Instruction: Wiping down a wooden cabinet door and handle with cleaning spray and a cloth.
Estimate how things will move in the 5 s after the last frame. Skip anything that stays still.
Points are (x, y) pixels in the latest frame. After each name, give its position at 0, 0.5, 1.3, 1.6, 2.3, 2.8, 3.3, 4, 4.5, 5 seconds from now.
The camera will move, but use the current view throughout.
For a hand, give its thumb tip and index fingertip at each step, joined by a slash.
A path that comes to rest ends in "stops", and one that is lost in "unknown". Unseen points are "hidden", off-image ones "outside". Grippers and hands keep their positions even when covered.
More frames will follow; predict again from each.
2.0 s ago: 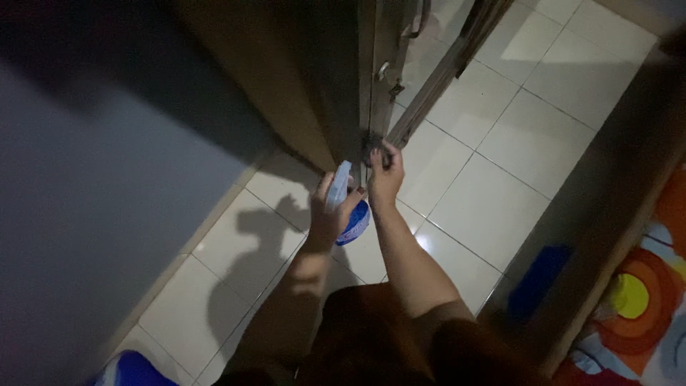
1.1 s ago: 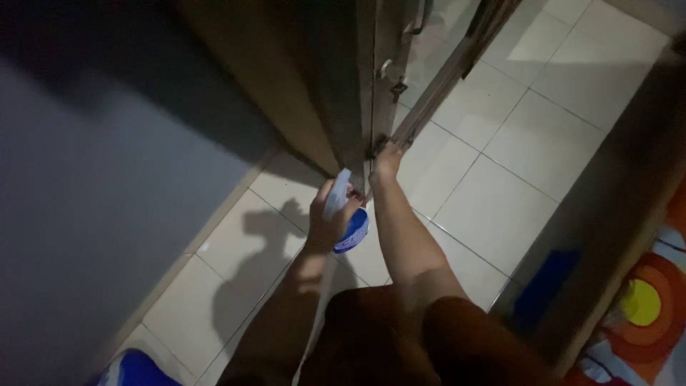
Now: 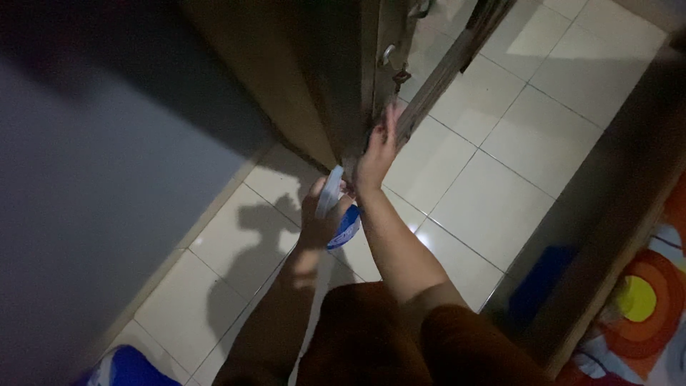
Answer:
blue spray bottle with white trigger: (339, 213) (340, 217) (340, 213) (340, 208) (340, 203) (347, 205) (348, 200) (347, 200) (337, 193) (315, 144)
small dark cloth: (373, 131) (374, 143) (381, 135) (380, 103) (386, 92) (383, 136) (375, 133) (375, 140) outside outside
left hand: (351, 198)/(346, 192) (352, 201)/(344, 183) (352, 196)/(344, 185) (349, 194)/(343, 184) (350, 184)/(344, 174) (359, 184)/(351, 177) (361, 181)/(353, 166) (365, 174)/(353, 160) (362, 137)/(340, 115) (368, 57)/(333, 30)
right hand: (385, 127)/(393, 106) (391, 127)/(379, 121) (397, 122)/(381, 120) (397, 86)/(407, 69) (402, 91)/(397, 79) (398, 122)/(398, 114) (381, 128)/(391, 105) (387, 128)/(391, 114) outside outside

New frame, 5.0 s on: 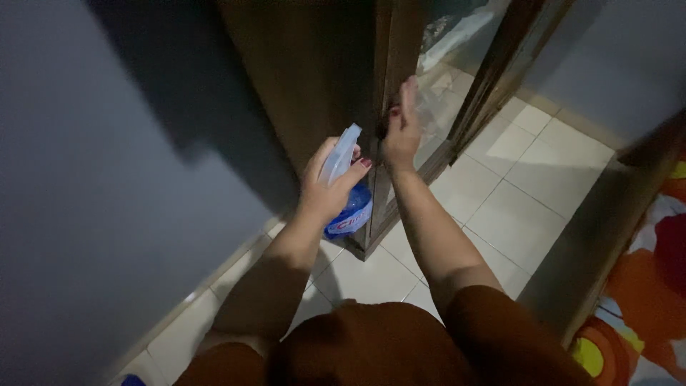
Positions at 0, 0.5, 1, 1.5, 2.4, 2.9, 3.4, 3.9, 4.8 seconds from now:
blue spray bottle with white trigger: (345, 191) (365, 178) (385, 182) (383, 180) (375, 183) (385, 184) (378, 193) (384, 194) (385, 210)
small dark cloth: (387, 120) (389, 65) (417, 29) (410, 68) (413, 23) (410, 57) (382, 107) (402, 46) (396, 130)
left hand: (367, 164)/(356, 153) (382, 153)/(373, 141) (399, 154)/(386, 147) (397, 151)/(384, 144) (388, 155)/(378, 149) (400, 162)/(391, 153) (384, 167)/(377, 157) (393, 168)/(384, 157) (404, 180)/(400, 172)
right hand: (387, 110)/(397, 81) (387, 76)/(396, 37) (404, 52)/(434, 3) (402, 81)/(414, 48) (416, 28)/outside (411, 66)/(418, 31) (383, 113)/(383, 83) (415, 49)/(409, 2) (419, 104)/(391, 94)

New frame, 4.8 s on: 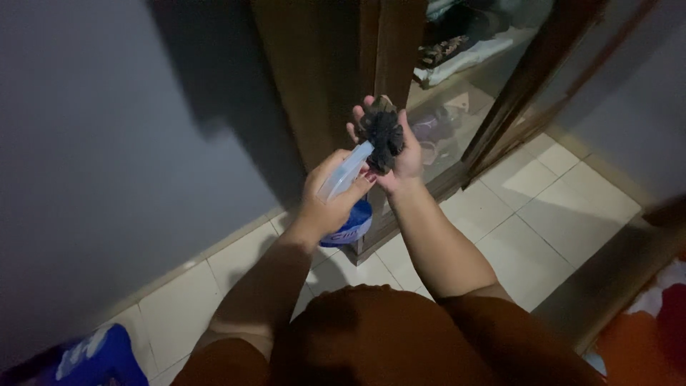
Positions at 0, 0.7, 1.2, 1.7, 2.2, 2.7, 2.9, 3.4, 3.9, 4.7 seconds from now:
blue spray bottle with white trigger: (346, 203) (333, 198) (332, 193) (336, 187) (338, 188) (338, 193) (337, 194) (341, 198) (336, 197) (334, 180)
small dark cloth: (381, 133) (383, 0) (406, 46) (384, 102) (372, 37) (404, 89) (378, 83) (402, 104) (382, 105) (392, 71)
left hand: (369, 178)/(367, 170) (348, 172)/(347, 160) (347, 170)/(346, 159) (353, 164)/(350, 155) (352, 165)/(349, 154) (353, 169)/(350, 158) (354, 169)/(349, 158) (358, 174)/(353, 164) (352, 174)/(349, 164) (349, 154)/(347, 143)
right hand: (406, 112)/(380, 98) outside (406, 43)/(425, 11) (382, 103)/(389, 73) (374, 61)/(381, 15) (417, 80)/(428, 55) (379, 95)/(392, 60) (410, 95)/(424, 76) (379, 107)/(389, 79) (387, 77)/(398, 42)

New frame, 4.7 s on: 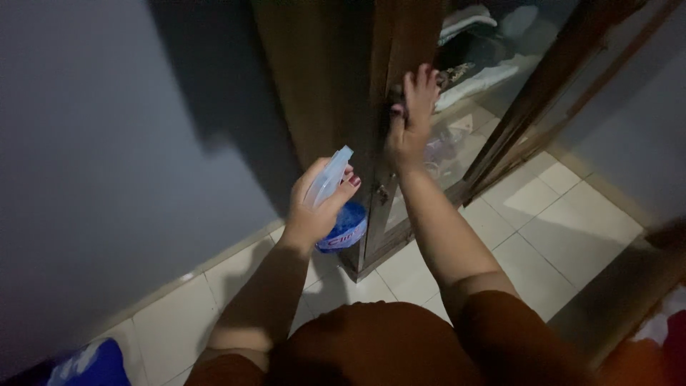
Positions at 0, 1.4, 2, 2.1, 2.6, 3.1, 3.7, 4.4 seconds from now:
blue spray bottle with white trigger: (338, 208) (340, 180) (338, 182) (337, 183) (333, 194) (335, 192) (343, 200) (301, 186)
small dark cloth: (398, 99) (364, 33) (381, 19) (384, 17) (406, 75) (371, 149) (384, 89) (351, 99)
left hand: (353, 183)/(351, 171) (355, 153)/(347, 141) (351, 149)/(344, 139) (349, 150)/(343, 141) (349, 162)/(342, 154) (348, 163)/(342, 154) (353, 168)/(345, 161) (318, 158)/(314, 149)
right hand: (393, 104)/(405, 70) (378, 50)/(374, 26) outside/(396, 1) (394, 27)/(387, 17) (410, 80)/(424, 46) (364, 154)/(370, 131) (387, 94)/(394, 60) (334, 113)/(339, 103)

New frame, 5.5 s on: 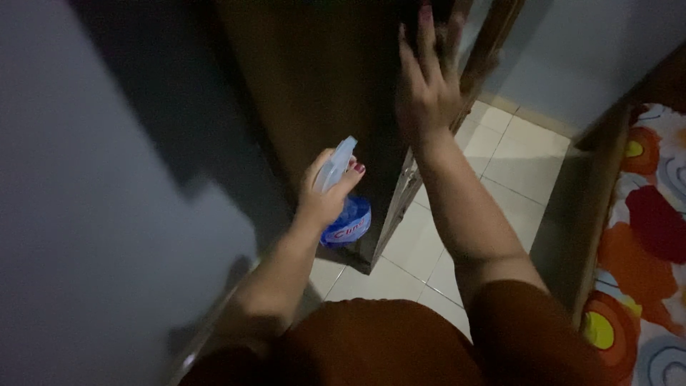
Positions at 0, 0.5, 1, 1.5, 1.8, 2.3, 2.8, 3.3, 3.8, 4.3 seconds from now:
small dark cloth: (437, 43) (396, 135) (374, 92) (420, 100) (377, 113) (430, 83) (381, 153) (397, 69) (411, 102) (377, 108)
right hand: (419, 52)/(403, 28) (387, 150)/(378, 135) (365, 112)/(357, 86) (403, 107)/(397, 88) (367, 123)/(362, 111) (409, 90)/(400, 76) (373, 171)/(367, 154) (391, 81)/(378, 62) (395, 110)/(389, 97) (367, 126)/(360, 111)

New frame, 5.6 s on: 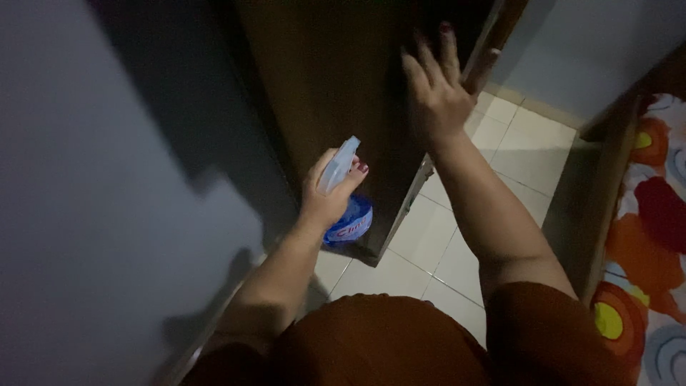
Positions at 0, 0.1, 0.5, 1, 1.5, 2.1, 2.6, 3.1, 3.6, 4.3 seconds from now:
small dark cloth: (428, 51) (411, 66) (405, 119) (387, 107) (416, 56) (423, 108) (373, 119) (428, 62) (397, 133) (390, 135)
right hand: (417, 66)/(408, 54) (400, 83)/(387, 68) (398, 135)/(383, 124) (378, 133)/(373, 121) (395, 70)/(394, 68) (404, 112)/(407, 104) (364, 145)/(358, 130) (408, 60)/(410, 46) (390, 156)/(385, 147) (385, 161)/(380, 149)

